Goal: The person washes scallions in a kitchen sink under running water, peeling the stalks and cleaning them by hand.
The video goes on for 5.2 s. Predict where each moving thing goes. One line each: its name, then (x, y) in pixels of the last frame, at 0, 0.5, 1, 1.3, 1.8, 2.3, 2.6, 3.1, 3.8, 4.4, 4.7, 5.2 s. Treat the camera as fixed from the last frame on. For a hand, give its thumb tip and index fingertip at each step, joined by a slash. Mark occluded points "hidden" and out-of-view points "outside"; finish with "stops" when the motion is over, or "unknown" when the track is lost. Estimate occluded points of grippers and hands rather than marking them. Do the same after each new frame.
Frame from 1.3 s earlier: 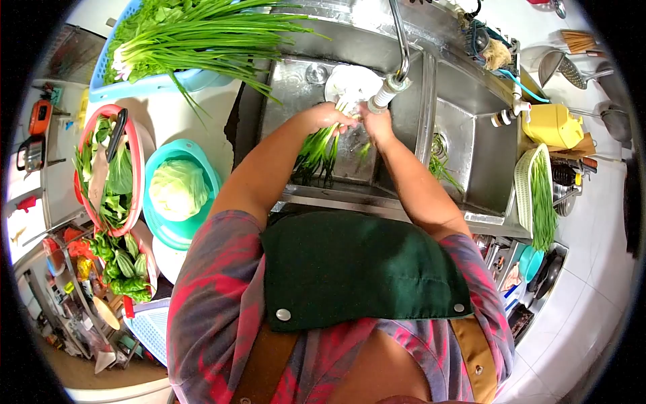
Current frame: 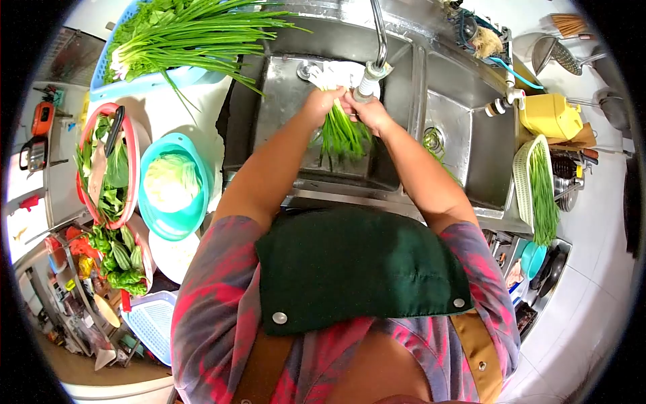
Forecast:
bunch of scallions: (339, 119) (308, 122) (325, 119) (329, 116) (322, 120) (325, 94) (368, 126) (372, 86) (462, 88) (464, 102) (463, 102) (476, 135)
steel swivel faucet with white nozzle: (382, 42) (382, 42) (382, 42) (382, 42) (382, 42) (382, 42) (381, 15) (445, 21) stops
single scallion leaf: hidden (387, 141) (371, 138) (373, 139) (367, 128) hidden hidden hidden hidden hidden hidden hidden
left hand: (345, 90)/(347, 92) (313, 87)/(314, 94) (343, 94)/(339, 83) (345, 92)/(343, 83) (336, 97)/(339, 93) (320, 63)/(321, 63) (394, 107)/(390, 95) (391, 62)/(387, 63) (471, 22)/(477, 39) (493, 53)/(487, 63) (484, 56)/(486, 65) (498, 55)/(493, 64)
right hand: (345, 97)/(342, 98) (373, 100)/(367, 104) (356, 106)/(351, 110) (363, 103)/(357, 105) (359, 105)/(354, 104) (401, 100)/(396, 91) (377, 67)/(378, 60) (454, 77)/(450, 70) (502, 106)/(498, 104) (505, 116)/(504, 117) (510, 115)/(510, 105) (498, 122)/(499, 115)

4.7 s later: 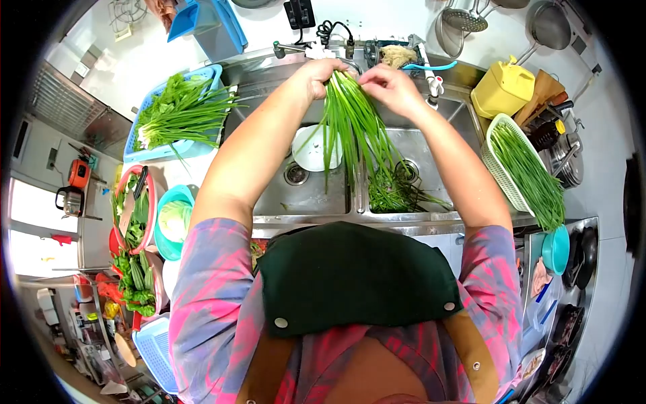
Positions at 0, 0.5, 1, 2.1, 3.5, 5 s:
bunch of scallions: (349, 109) (358, 125) (354, 109) (322, 91) (239, 141) (263, 156)
left hand: (344, 66)/(352, 72) (349, 58)/(353, 67) (322, 57)/(330, 62) (260, 84)/(273, 81) (240, 172)/(237, 163) (196, 188)/(196, 182)
right hand: (366, 91)/(362, 84) (356, 103)/(352, 97) (388, 97)/(389, 95) (364, 160)/(363, 157) (246, 163)/(239, 145) (266, 170)/(266, 154)

